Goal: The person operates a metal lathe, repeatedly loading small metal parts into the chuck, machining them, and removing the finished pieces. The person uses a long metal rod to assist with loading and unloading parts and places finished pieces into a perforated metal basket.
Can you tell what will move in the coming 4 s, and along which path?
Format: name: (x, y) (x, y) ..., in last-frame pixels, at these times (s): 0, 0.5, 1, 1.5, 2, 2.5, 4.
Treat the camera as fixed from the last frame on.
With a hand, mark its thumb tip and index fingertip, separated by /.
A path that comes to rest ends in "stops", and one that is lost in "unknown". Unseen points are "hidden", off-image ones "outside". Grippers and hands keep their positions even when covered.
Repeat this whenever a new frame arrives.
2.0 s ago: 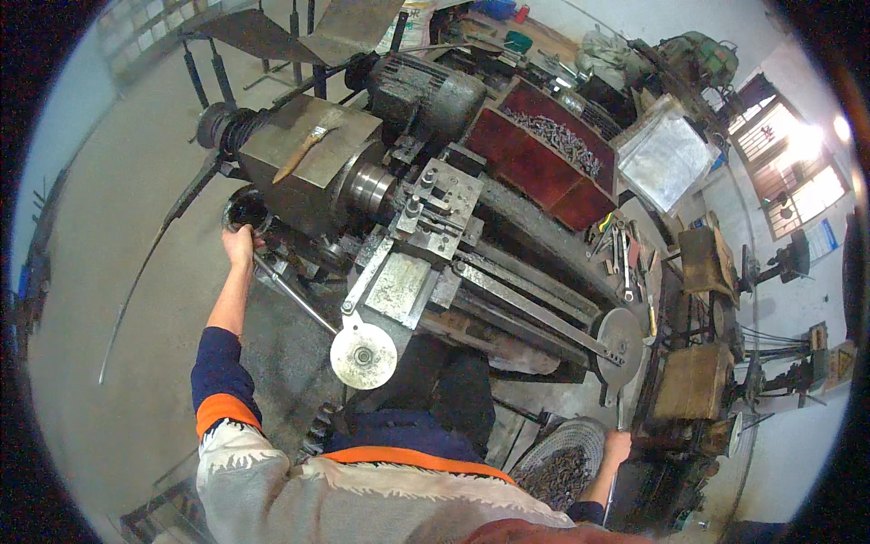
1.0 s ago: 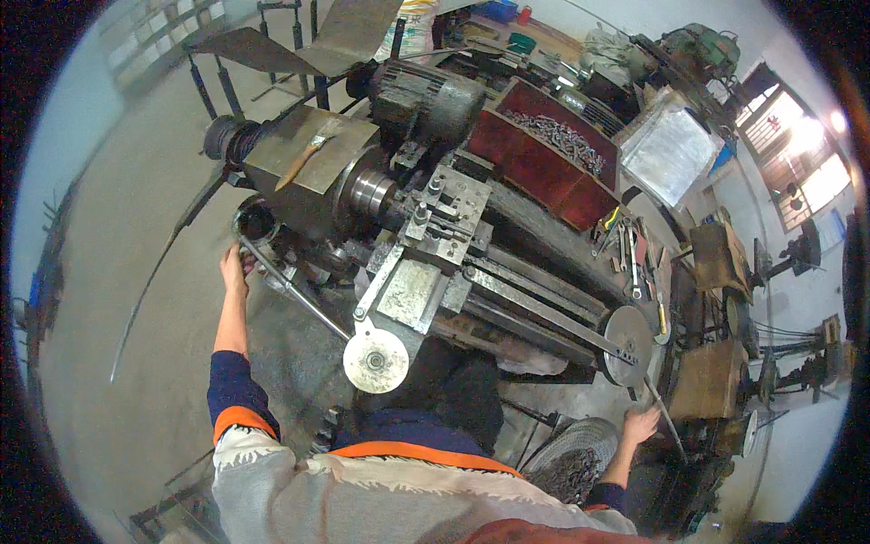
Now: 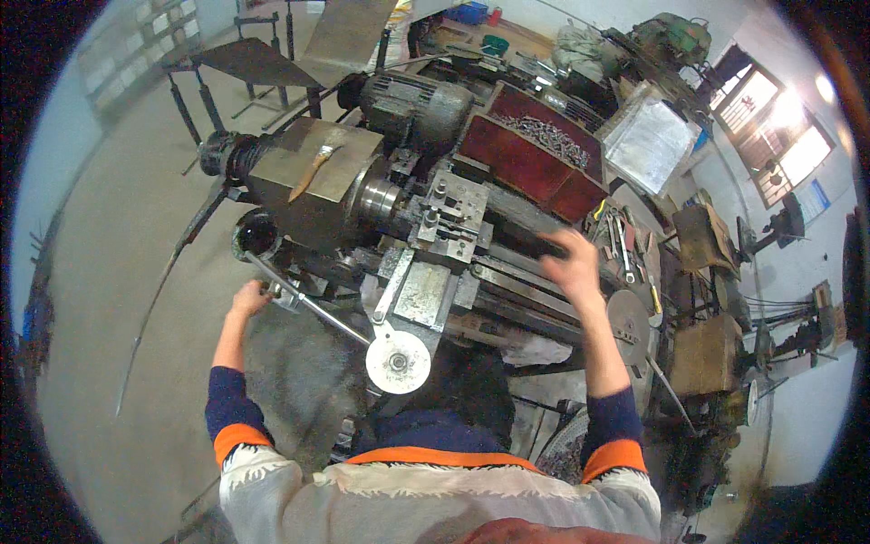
long metal chuck clamping lever: (177, 254) (188, 287) (220, 274) (215, 273) (209, 275) (201, 256) (189, 339)
small metal pin: hidden (383, 204) (461, 229) (569, 157) hidden hidden hidden
small metal pin: hidden hidden hidden hidden hidden (597, 435) (416, 265)
left hand: (271, 295)/(263, 289) (172, 318)/(161, 330) (210, 307)/(211, 309) (205, 306)/(203, 307) (186, 289)/(190, 296) (191, 282)/(190, 285) (411, 269)/(400, 283)
right hand: (544, 260)/(546, 237) (390, 223)/(395, 208) (484, 265)/(462, 234) (560, 195)/(568, 161) (632, 399)/(636, 391) (590, 441)/(595, 440) (438, 309)/(418, 287)

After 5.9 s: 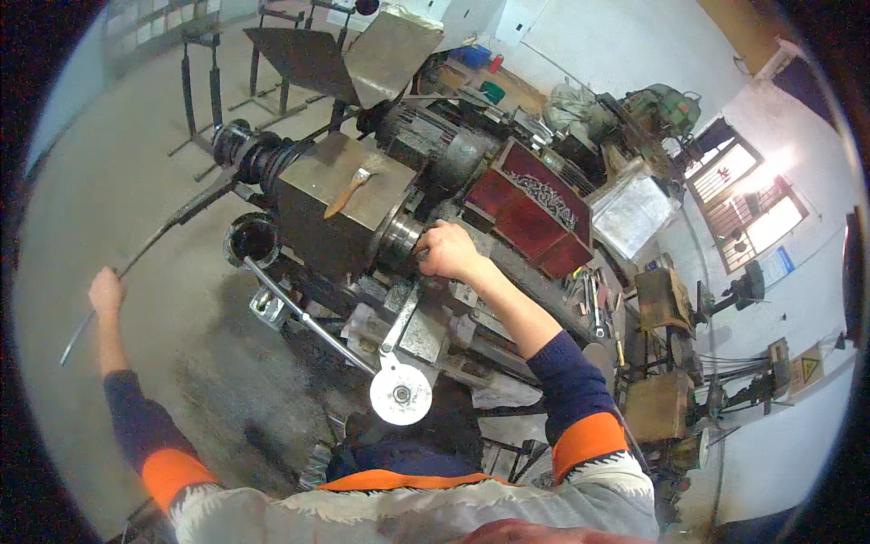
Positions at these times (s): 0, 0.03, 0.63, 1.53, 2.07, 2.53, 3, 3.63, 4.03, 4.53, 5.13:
long metal chuck clamping lever: (159, 234) (164, 231) (203, 242) stops
chrome feed lever with bright disc: (306, 318) (306, 318) (306, 318) (312, 331) (309, 329) (294, 323) (274, 380) (278, 373) (272, 384) (278, 387) (278, 387)
steel feed lever with large dark disc: (631, 438) (631, 438) (631, 438) (601, 457) (595, 457) (608, 449) (604, 454) (597, 456) (618, 445) (626, 444) (626, 444)
steel lathe tool slide: (460, 260) (460, 260) (460, 260) (455, 262) (458, 262) (455, 265) (462, 279) (465, 277) (466, 280) (455, 284) (455, 284)
left hand: (113, 281)/(112, 271) (116, 280)/(115, 268) (246, 287)/(246, 284) (254, 248)/(252, 254) (253, 249)/(250, 251) (240, 249)/(238, 253) (195, 347)/(193, 345) (194, 338)/(188, 331) (187, 355)/(182, 354) (227, 304)/(218, 299) (256, 295)/(249, 293)
right hand: (431, 263)/(422, 252) (431, 264)/(422, 252) (583, 367)/(584, 348) (592, 453)/(599, 451) (587, 450)/(593, 455) (598, 439)/(606, 442) (598, 448)/(604, 453) (592, 453)/(596, 460) (606, 436)/(615, 439) (594, 440)/(614, 433) (568, 447)/(575, 441)

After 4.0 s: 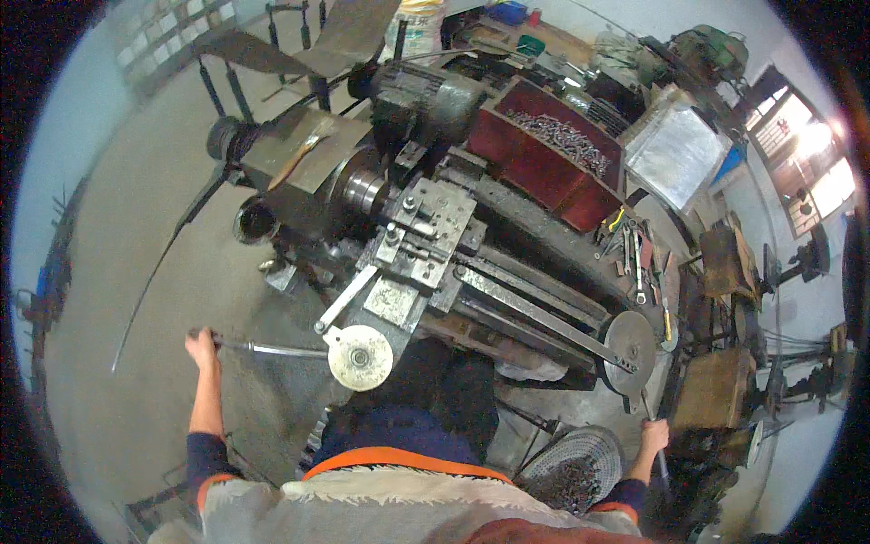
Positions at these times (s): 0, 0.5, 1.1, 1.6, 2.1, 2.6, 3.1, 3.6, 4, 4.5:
long metal chuck clamping lever: (178, 231) (178, 231) (178, 231) (178, 231) (191, 273) (167, 275) (167, 275) (167, 275) (178, 272) (165, 223)
small metal pin: (387, 200) (387, 200) (387, 200) (387, 200) (383, 194) (370, 201) (370, 253) (390, 200) (387, 201) (394, 197)
left hand: (205, 327)/(201, 327) (244, 280)/(237, 277) (279, 269)/(273, 268) (254, 254)/(253, 248) (201, 311)/(184, 316) (243, 239)/(257, 244) (372, 250)/(372, 265) (177, 277)/(170, 272) (192, 321)/(185, 319) (143, 271)/(142, 268)
right hand: (647, 422)/(657, 426) (630, 426)/(653, 419) (593, 434)/(603, 426) (568, 294)/(573, 273) (388, 208)/(395, 198) (385, 238)/(370, 213) (386, 296)/(372, 273) (400, 210)/(396, 202) (396, 210)/(396, 203) (400, 204)/(404, 200)

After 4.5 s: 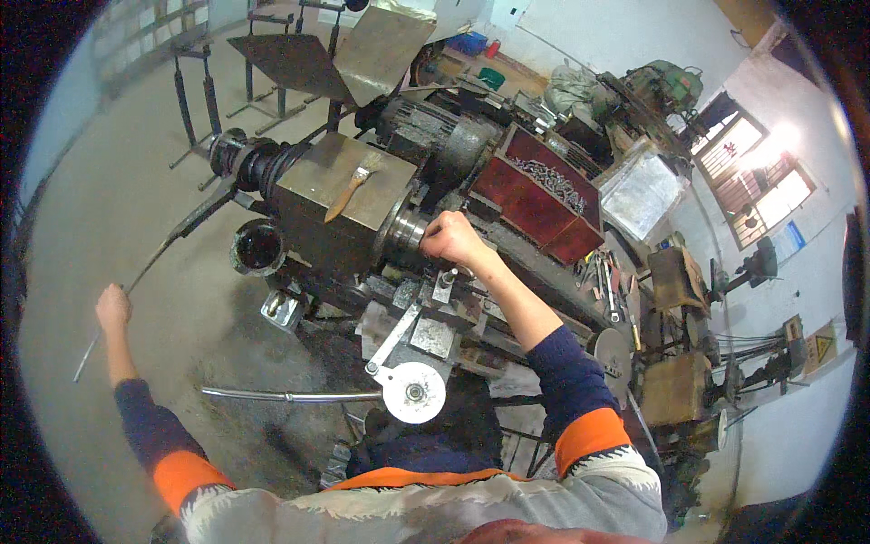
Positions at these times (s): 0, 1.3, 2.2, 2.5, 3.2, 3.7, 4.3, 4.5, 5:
long metal chuck clamping lever: (163, 245) (191, 259) stops
chrome feed lever with bright disc: (290, 396) (290, 396) (288, 394) (290, 384) (286, 378) (322, 332) (314, 333) (313, 331) (315, 323)
steel feed lever with large dark disc: (644, 427) (644, 427) (634, 428) (623, 435) (620, 432) (636, 431) (628, 428) (647, 419) (645, 430)
steel lathe tool slide: (458, 286) (458, 286) (454, 273) (457, 269) (456, 267) (463, 255) (460, 253) (460, 254) (469, 256)
left hand: (121, 298)/(119, 295) (243, 301)/(238, 289) (201, 355)/(201, 354) (199, 340)/(198, 338) (199, 332)/(200, 332) (261, 254)/(253, 251) (254, 256)/(245, 251) (256, 255)/(249, 251) (251, 297)/(243, 296)
right hand: (428, 243)/(428, 238) (604, 376)/(594, 341) (625, 425)/(629, 422) (616, 437)/(620, 435) (611, 431)/(617, 431) (624, 422)/(629, 422) (615, 428)/(621, 428) (627, 412)/(634, 405) (602, 438)/(618, 429)

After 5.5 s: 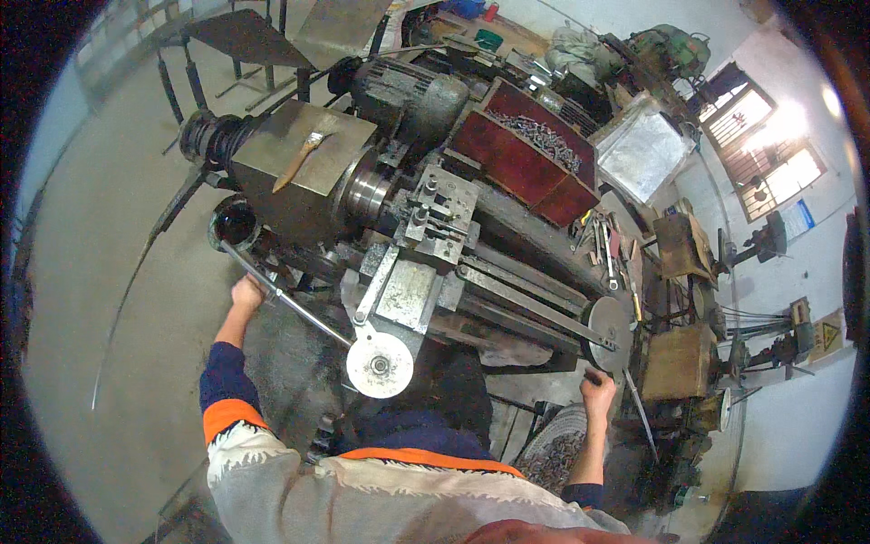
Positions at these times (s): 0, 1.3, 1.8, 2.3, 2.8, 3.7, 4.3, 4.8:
long metal chuck clamping lever: (152, 239) (136, 262) (135, 259) (138, 257) (148, 244) (145, 249) (147, 245) (175, 288)
left hand: (260, 284)/(255, 282) (118, 292)/(120, 305) (118, 292)/(119, 303) (117, 290)/(118, 305) (120, 295)/(118, 308) (120, 293)/(117, 303) (119, 290)/(118, 302) (172, 332)/(164, 343)
right hand: (586, 381)/(590, 371) (415, 242)/(405, 216) (418, 235)/(407, 207) (390, 247)/(391, 221) (373, 274)/(377, 259) (390, 254)/(393, 242) (399, 218)/(403, 201) (384, 216)/(386, 202)

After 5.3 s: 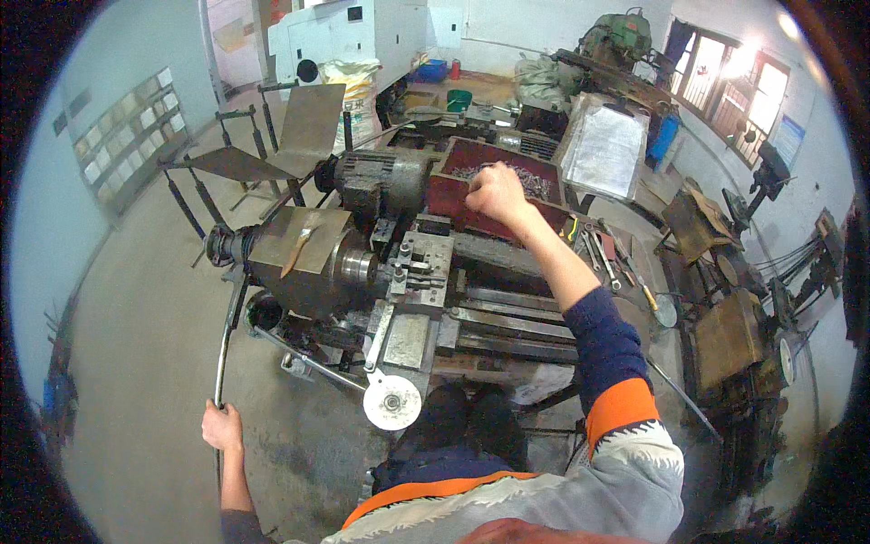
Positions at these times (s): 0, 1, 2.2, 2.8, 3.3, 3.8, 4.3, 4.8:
long metal chuck clamping lever: (224, 354) (221, 361) (220, 337) (220, 336) (210, 336) (201, 333) (196, 339) (196, 342)
left hand: (223, 407)/(217, 410) (228, 398)/(223, 398) (224, 379)/(224, 381) (222, 380)/(222, 381) (211, 372)/(209, 366) (209, 366)/(206, 369) stops
right hand: (475, 199)/(476, 190) outside/(357, 539) (497, 309)/(499, 283) (515, 323)/(523, 305) (444, 486)/(450, 455) (568, 479)/(575, 473) (578, 479)/(586, 471) (571, 474)/(579, 472)

